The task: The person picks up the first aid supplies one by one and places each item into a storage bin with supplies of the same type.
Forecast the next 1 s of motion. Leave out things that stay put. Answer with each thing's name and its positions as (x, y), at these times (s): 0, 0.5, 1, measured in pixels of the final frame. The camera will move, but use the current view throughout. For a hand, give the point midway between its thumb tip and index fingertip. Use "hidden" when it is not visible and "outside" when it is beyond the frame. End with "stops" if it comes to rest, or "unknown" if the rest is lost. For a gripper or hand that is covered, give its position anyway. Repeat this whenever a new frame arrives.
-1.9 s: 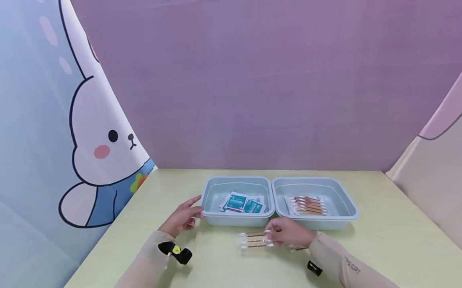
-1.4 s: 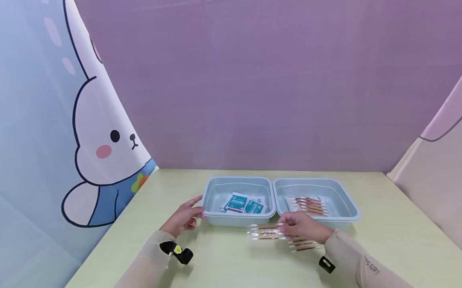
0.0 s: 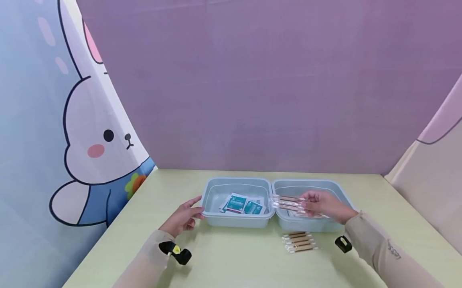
right hand: (299, 206) (302, 200) (300, 193)

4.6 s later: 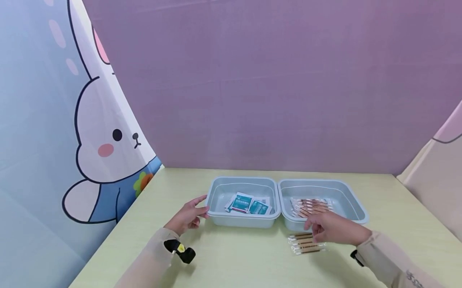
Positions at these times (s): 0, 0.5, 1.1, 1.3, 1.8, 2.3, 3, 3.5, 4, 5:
clear pack of brown cotton swabs: (307, 243) (307, 243) (306, 243) (306, 243) (309, 248) (310, 254) (310, 255) (314, 259) (313, 255) (313, 230)
right hand: (307, 238) (311, 244) (315, 248) (314, 248) (322, 255) (317, 249) (317, 254) (322, 261) (319, 256) (319, 227)

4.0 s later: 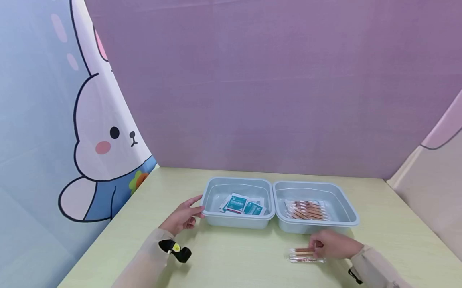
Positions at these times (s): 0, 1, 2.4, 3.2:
clear pack of brown cotton swabs: (305, 255) (306, 230) (302, 194) (302, 200)
right hand: (312, 256) (312, 227) (307, 194) (307, 200)

